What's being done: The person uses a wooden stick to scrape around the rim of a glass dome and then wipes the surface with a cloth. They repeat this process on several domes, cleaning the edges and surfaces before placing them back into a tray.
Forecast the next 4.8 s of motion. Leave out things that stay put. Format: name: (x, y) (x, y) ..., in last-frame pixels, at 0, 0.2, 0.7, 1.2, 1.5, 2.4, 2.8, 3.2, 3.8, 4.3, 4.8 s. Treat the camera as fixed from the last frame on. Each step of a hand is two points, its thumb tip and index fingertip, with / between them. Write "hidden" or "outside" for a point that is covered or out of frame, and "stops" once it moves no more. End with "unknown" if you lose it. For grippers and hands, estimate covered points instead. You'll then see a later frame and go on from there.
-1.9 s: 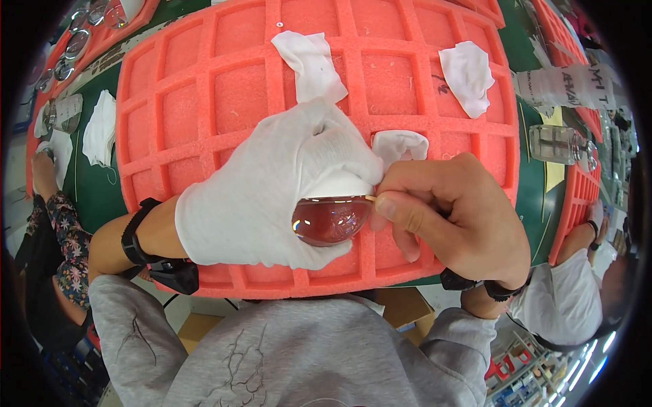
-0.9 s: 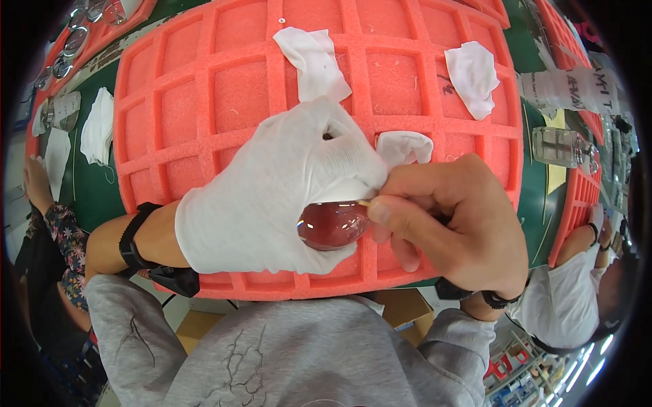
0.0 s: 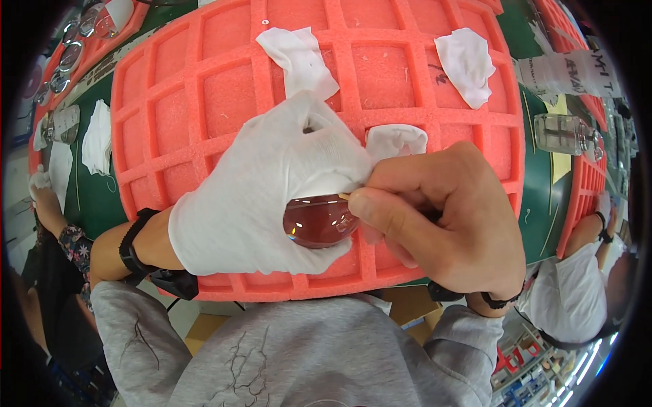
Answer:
thin wooden stick: (348, 197) (353, 199) (362, 196) (359, 196) (348, 193) (345, 192) (359, 190) (341, 192) (343, 194) (351, 192) (351, 193)

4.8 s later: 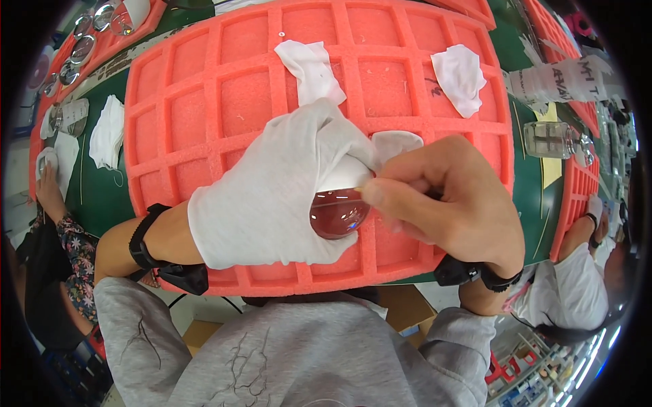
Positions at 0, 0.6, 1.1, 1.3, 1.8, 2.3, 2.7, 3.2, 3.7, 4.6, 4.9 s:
thin wooden stick: (360, 189) (422, 181) (490, 173) (455, 147) (473, 147) (466, 130) (387, 179) (373, 170) (355, 168) (363, 174) (367, 170)
white wiping cloth: (394, 144) (395, 149) (397, 153) (394, 148) (378, 112) stops
left hand: (344, 222)/(367, 171) (343, 231)/(366, 172) (343, 185)/(367, 180) (359, 217)/(385, 163) (343, 233)/(362, 163) (348, 216)/(369, 155) (336, 232)/(366, 151) (347, 241)/(383, 163) (341, 239)/(370, 160) (332, 239)/(365, 166) (333, 240)/(370, 166)
right hand: (368, 190)/(390, 218) (415, 170)/(422, 210) (531, 189)/(488, 176) (464, 160)/(461, 147) (502, 213)/(472, 181) (453, 147)/(431, 135) (403, 184)/(396, 175) (390, 172)/(385, 169) (372, 171)/(375, 169) (379, 176)/(390, 192) (381, 170)/(389, 191)

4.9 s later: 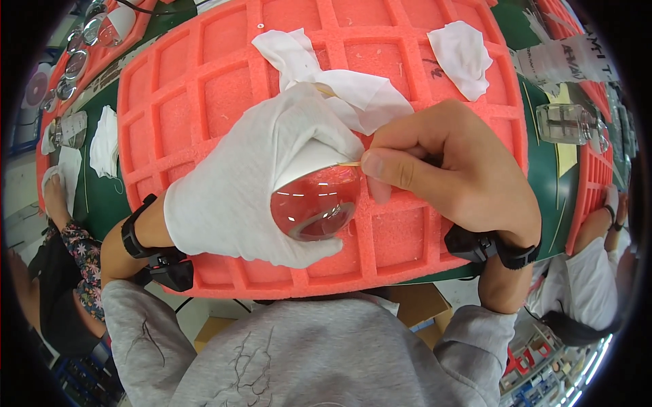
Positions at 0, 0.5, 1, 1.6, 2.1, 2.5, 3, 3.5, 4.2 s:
glass dome with white base: (315, 193) (316, 201) (315, 201) (316, 203) (318, 203) (316, 205) (321, 206) stops
thin wooden stick: (356, 164) (337, 193) (341, 174) (351, 177) (340, 178) (352, 180) (344, 183) (341, 188) (333, 188)
left hand: (325, 242)/(356, 160) (323, 244)/(356, 169) (323, 247)/(355, 171) (320, 247)/(356, 172) (324, 243)/(361, 169) (322, 248)/(358, 174) stops
right hand: (370, 163)/(384, 186) (356, 188)/(375, 209) (355, 176)/(371, 199) (357, 178)/(377, 202) (354, 179)/(380, 206) (361, 181)/(390, 209) (362, 184)/(393, 211) (355, 188)/(396, 217) (354, 188)/(390, 214)

